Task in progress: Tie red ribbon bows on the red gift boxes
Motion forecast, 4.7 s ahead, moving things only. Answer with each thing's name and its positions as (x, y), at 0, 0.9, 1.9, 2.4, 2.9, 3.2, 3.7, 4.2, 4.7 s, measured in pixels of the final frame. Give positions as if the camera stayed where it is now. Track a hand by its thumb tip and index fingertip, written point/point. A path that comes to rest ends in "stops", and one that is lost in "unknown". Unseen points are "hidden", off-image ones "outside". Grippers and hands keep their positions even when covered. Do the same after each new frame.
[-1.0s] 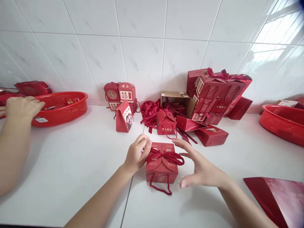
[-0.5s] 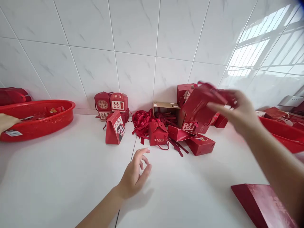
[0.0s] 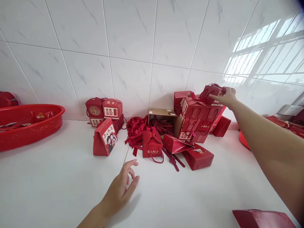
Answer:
small red gift box with rope handle: (152, 143) (149, 147) (149, 208) outside outside outside (153, 227) (145, 196) (144, 200)
red satin ribbon: hidden hidden (148, 153) (141, 160) (132, 172) (126, 169) (187, 156) (201, 202) (177, 214)
left hand: (136, 177)/(136, 163) (132, 175)/(130, 160) (139, 207)/(149, 180) (132, 178)/(148, 177) (119, 162)/(129, 171) (135, 173)/(137, 188) (145, 216)/(151, 181) (141, 189)/(142, 176) (141, 188)/(148, 181)
right hand: (211, 92)/(225, 87) (147, 149)/(148, 140) (154, 152)/(155, 148) (142, 153)/(144, 157) (132, 170)/(143, 177) (125, 171)/(129, 178) (188, 131)/(190, 132) (198, 168)/(207, 185) (164, 178)/(167, 189)

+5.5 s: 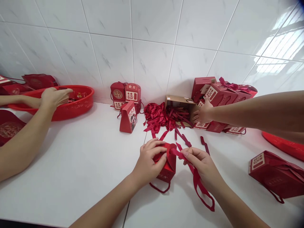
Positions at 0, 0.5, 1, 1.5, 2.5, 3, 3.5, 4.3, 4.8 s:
red satin ribbon: (196, 176) (187, 200) (185, 200) (187, 203) (185, 203) (185, 201) stops
open brown cardboard box of strips: (181, 111) (181, 111) (181, 111) (187, 117) (181, 115) (175, 114) stops
left hand: (166, 154)/(170, 154) (162, 149)/(162, 155) (161, 148)/(161, 153) (161, 150)/(162, 155) (161, 151)/(162, 157) (160, 150)/(162, 155) (159, 150)/(160, 152) (155, 148)/(156, 148) (155, 147)/(156, 146)
right hand: (183, 151)/(187, 162) (178, 149)/(175, 144) (170, 138)/(167, 134) (195, 132)/(207, 125) (182, 126)/(189, 118) (180, 124)/(186, 119) (168, 151)/(166, 149) (164, 156)/(166, 154) (164, 156)/(170, 158)

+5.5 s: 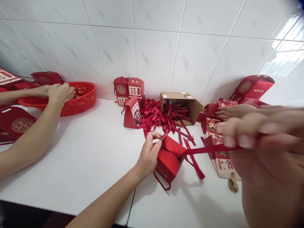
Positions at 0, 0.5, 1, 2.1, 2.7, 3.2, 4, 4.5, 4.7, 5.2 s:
small red gift box with rope handle: (170, 160) (169, 161) (170, 168) (181, 168) (183, 167) (182, 166) (183, 164) (180, 164) stops
red satin ribbon: (202, 150) (189, 166) (188, 169) (180, 159) (179, 157) (166, 138) (175, 152) (197, 160) (196, 157) (187, 156)
left hand: (158, 140)/(161, 141) (157, 138)/(158, 139) (158, 136)/(163, 140) (170, 149)/(169, 153) (166, 143)/(164, 150) (146, 143)/(148, 141) (172, 151)/(164, 156) (159, 151)/(147, 152) (154, 154)/(142, 154) (150, 155)/(143, 153)
right hand: (254, 133)/(249, 133) (161, 137)/(173, 133) (160, 145)/(172, 134) (166, 159)/(168, 139) (165, 155)/(166, 140) (174, 130)/(171, 132) (193, 152)/(193, 158) (207, 156)/(222, 171) (211, 160)/(217, 166) (210, 165)/(212, 172)

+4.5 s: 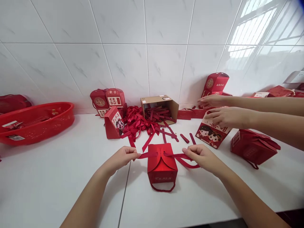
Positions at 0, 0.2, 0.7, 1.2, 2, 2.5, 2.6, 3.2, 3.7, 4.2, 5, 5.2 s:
red satin ribbon: (175, 156) (174, 154) (169, 154) (169, 152) (159, 150) (157, 149) (157, 148) (174, 132) (163, 108) (162, 133) (157, 155) (157, 155)
left hand: (142, 156)/(131, 160) (137, 160)/(125, 163) (134, 163)/(128, 162) (145, 167)/(145, 153) (123, 140)/(129, 135) (110, 150)/(116, 146) (107, 149)/(113, 145) (130, 106)/(139, 109) (161, 115)/(149, 114) (153, 120)/(152, 112) (106, 170)/(113, 164) (121, 163)/(124, 160)
right hand: (182, 151)/(196, 160) (186, 153)/(192, 157) (188, 158)/(190, 163) (180, 162)/(174, 153) (191, 132)/(184, 131) (188, 135)/(185, 134) (191, 134)/(187, 133) (186, 105)/(181, 105) (166, 115)/(162, 117) (172, 124)/(161, 128) (201, 150)/(205, 158) (196, 144)/(196, 140)

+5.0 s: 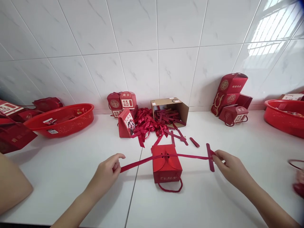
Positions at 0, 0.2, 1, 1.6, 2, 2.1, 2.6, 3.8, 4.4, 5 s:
small red gift box with rope handle: (167, 164) (167, 164) (167, 165) (175, 168) (184, 166) (185, 166) (184, 168) (178, 167) (173, 166) (211, 118)
red satin ribbon: (165, 156) (165, 155) (166, 159) (171, 160) (181, 153) (183, 153) (181, 154) (175, 157) (173, 156) (215, 111)
left hand: (119, 164)/(124, 160) (132, 159)/(134, 157) (164, 159)/(156, 159) (158, 168)/(159, 174) (173, 157)/(182, 157) (171, 159)/(181, 159) (175, 156)/(187, 159) (164, 149)/(160, 154) (157, 155)/(161, 152) (171, 147)/(172, 140)
right hand: (212, 155)/(216, 164) (207, 148)/(207, 143) (169, 162)/(167, 149) (192, 152)/(202, 162) (177, 157)/(181, 160) (177, 158)/(180, 159) (185, 162)/(190, 162) (194, 166)/(199, 167) (193, 186)/(183, 147) (206, 121)/(219, 111)

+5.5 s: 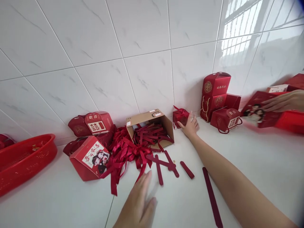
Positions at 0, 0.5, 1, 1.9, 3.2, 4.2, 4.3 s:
open brown cardboard box of strips: (151, 130) (151, 131) (167, 130) (167, 131) (153, 123) stops
flat red gift box with white panel: hidden hidden (141, 131) hidden (204, 101) (205, 110) (197, 115)
left hand: (148, 196)/(148, 173) (133, 146)/(134, 143) (142, 149)/(143, 149) (146, 121)/(145, 119) (190, 142)/(180, 127) (194, 155)/(194, 144) (193, 155)/(193, 142)
right hand: (180, 122)/(192, 113) (169, 138)/(172, 139) (185, 135)/(186, 136) (183, 134)/(185, 137) (202, 111)/(203, 106) (212, 117)/(214, 115) (206, 119)/(208, 118)

